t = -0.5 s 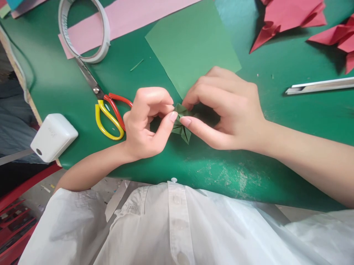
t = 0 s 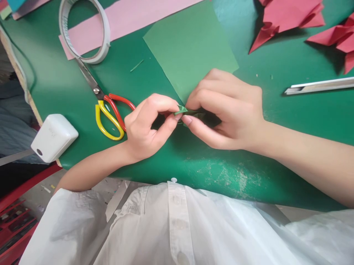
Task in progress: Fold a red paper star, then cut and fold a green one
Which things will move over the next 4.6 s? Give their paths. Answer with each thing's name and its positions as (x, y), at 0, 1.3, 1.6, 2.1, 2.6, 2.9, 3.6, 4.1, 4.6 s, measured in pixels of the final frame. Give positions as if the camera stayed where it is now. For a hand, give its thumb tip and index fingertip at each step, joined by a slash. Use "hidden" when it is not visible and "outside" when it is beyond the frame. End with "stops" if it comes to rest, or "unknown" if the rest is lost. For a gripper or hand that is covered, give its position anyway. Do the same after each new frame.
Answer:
folded green paper star: (185, 116) (187, 120) (187, 120) (182, 121) (183, 123) (183, 121) (187, 125) stops
left hand: (177, 112)/(179, 112) (179, 116)/(188, 117) (177, 115)/(181, 113) (179, 111)/(176, 111) (179, 109)/(173, 111) (180, 111)/(175, 114) (186, 115)/(177, 119) (182, 114)/(179, 120) (175, 113)/(179, 119)
right hand: (185, 114)/(192, 119) (188, 111)/(195, 122) (186, 114)/(193, 123) (183, 113)/(191, 120) (182, 116)/(192, 122) (182, 113)/(192, 121) (188, 116)/(200, 123) stops

